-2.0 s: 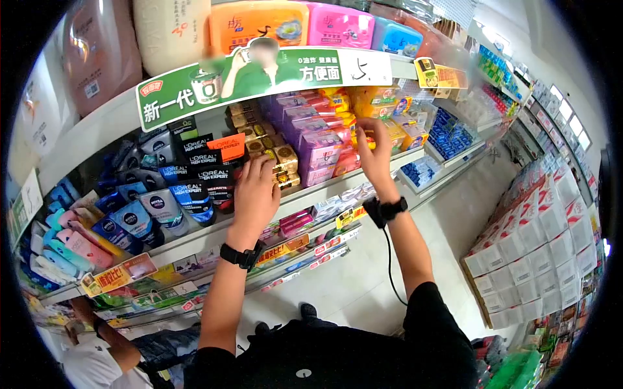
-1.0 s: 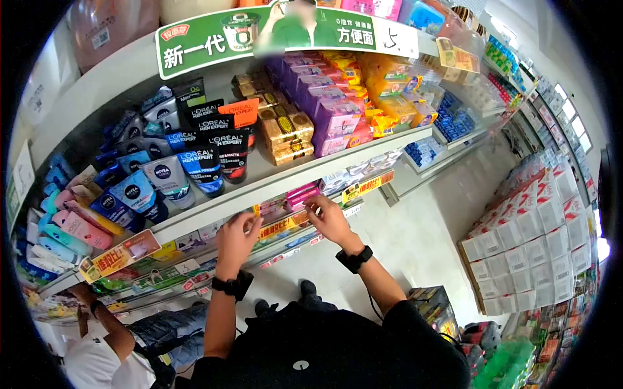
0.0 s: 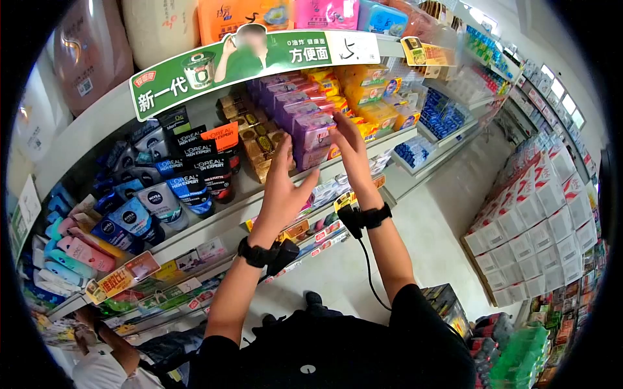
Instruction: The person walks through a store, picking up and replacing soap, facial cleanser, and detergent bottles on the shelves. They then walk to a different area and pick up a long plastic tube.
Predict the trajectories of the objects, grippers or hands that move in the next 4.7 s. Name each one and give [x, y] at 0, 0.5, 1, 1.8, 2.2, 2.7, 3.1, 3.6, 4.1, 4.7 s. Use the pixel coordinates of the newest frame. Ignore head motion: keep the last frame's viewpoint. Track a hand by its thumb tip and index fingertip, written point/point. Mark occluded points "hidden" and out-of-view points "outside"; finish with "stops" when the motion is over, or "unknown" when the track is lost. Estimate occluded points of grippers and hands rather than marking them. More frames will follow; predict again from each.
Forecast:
left hand: [313, 171]/[289, 134] [320, 134]/[291, 113] [319, 138]/[292, 116] [309, 138]/[293, 118] [310, 138]/[294, 118] [312, 140]/[294, 117] [317, 158]/[306, 138] [361, 163]/[359, 147] [354, 162]/[352, 146] [361, 145]/[357, 131]
right hand: [331, 131]/[339, 111] [321, 118]/[321, 109] [316, 119]/[318, 109] [317, 119]/[320, 104] [318, 121]/[314, 105] [322, 118]/[318, 105] [357, 138]/[356, 128] [368, 136]/[368, 121] [370, 140]/[364, 127] [377, 131]/[372, 119]

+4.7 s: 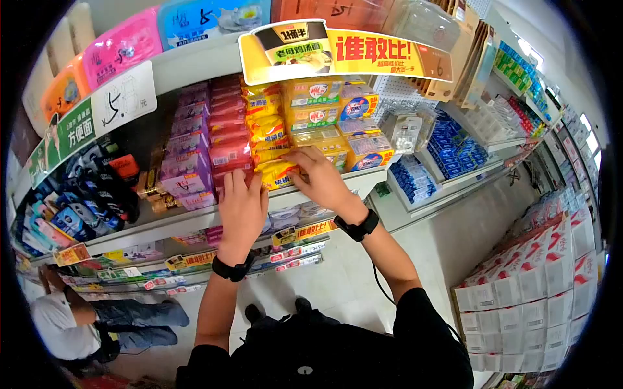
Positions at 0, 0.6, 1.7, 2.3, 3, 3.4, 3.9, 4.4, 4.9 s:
left hand: [262, 192]/[258, 174] [266, 192]/[261, 178] [220, 309]/[218, 304] [228, 335]/[230, 335] [246, 307]/[247, 305] [251, 280]/[249, 275] [254, 268]/[248, 261] stops
right hand: [293, 175]/[286, 157] [295, 182]/[290, 167] [312, 268]/[310, 266] [352, 310]/[352, 312] [319, 298]/[318, 299] [279, 274]/[279, 271] [268, 269]/[267, 263] [263, 266]/[264, 259] [260, 268]/[261, 258]

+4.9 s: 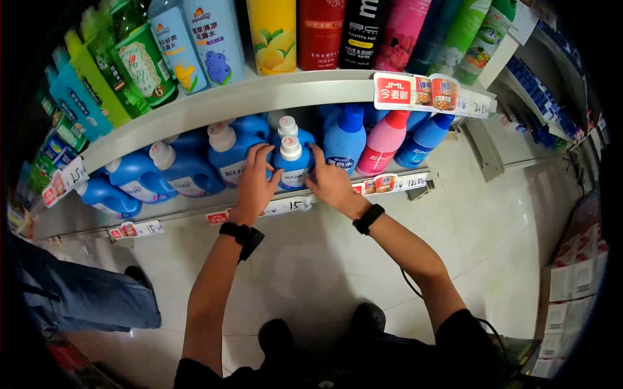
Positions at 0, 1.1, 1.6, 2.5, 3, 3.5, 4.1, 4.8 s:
left hand: [281, 171]/[271, 144] [268, 176]/[265, 147] [242, 184]/[245, 165] unknown
right hand: [305, 178]/[313, 147] [297, 171]/[306, 138] [368, 153]/[362, 132] unknown

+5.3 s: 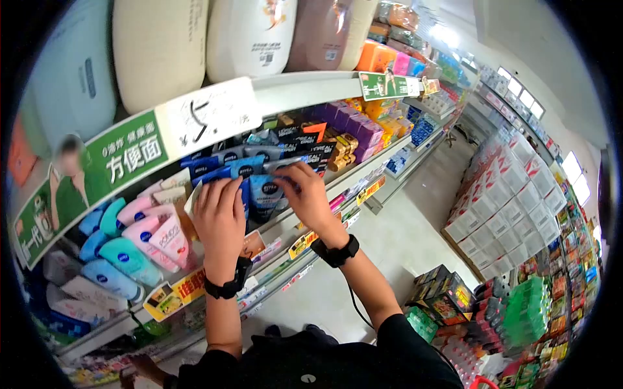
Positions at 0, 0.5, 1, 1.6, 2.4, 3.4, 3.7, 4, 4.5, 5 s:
left hand: [237, 190]/[238, 180] [246, 186]/[246, 175] [252, 183]/[249, 175] [254, 184]/[249, 175] [247, 183]/[243, 176] [247, 188]/[242, 178] [218, 212]/[208, 200] [156, 241]/[143, 231] [165, 234]/[158, 224] [158, 236]/[157, 223]
right hand: [279, 182]/[277, 173] [276, 180]/[274, 170] [295, 163]/[290, 157] [289, 157]/[287, 151] [264, 156]/[261, 156] [255, 152]/[254, 148] [216, 180]/[212, 172] [174, 221]/[169, 212] [186, 216]/[181, 210] [171, 215]/[171, 206]

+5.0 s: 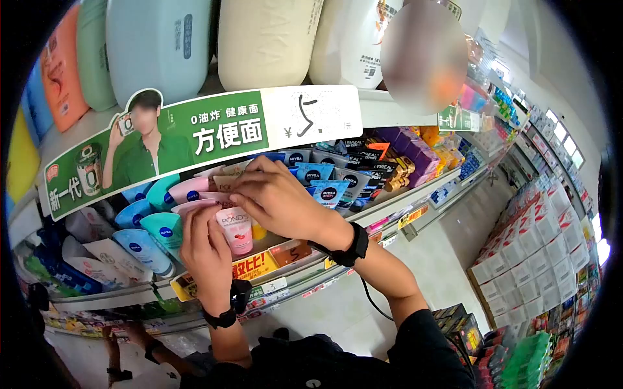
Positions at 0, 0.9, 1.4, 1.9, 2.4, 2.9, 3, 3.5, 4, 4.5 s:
left hand: [212, 220]/[215, 206] [212, 217]/[209, 200] [216, 217]/[213, 210] [217, 215]/[214, 207] [226, 202]/[222, 198] [256, 194]/[251, 189] [284, 194]/[277, 188] [300, 192]/[294, 188] stops
right hand: [234, 202]/[234, 192] [233, 195]/[231, 189] [236, 194]/[233, 185] [258, 168]/[253, 158] [295, 166]/[293, 161] [330, 178]/[328, 169] [337, 181]/[336, 171] [343, 185]/[343, 182] [339, 185]/[338, 179] [339, 186]/[338, 179]

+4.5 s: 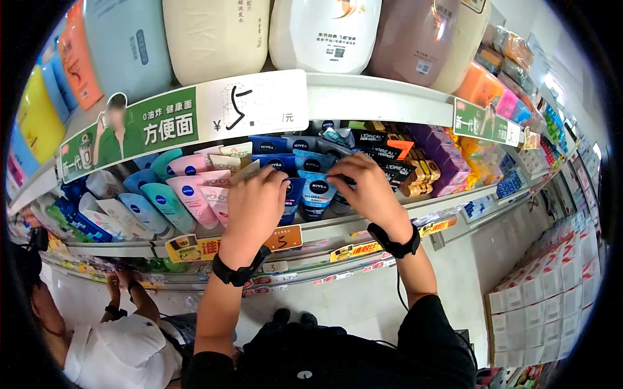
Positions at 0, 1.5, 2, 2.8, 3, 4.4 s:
left hand: [285, 183]/[281, 180] [298, 179]/[298, 175] [297, 181]/[296, 174] [293, 181]/[293, 180] stops
right hand: [333, 182]/[333, 174] [334, 159]/[335, 151] [335, 158]/[332, 155] [342, 176]/[341, 172] [343, 177]/[341, 174] [373, 176]/[371, 170]

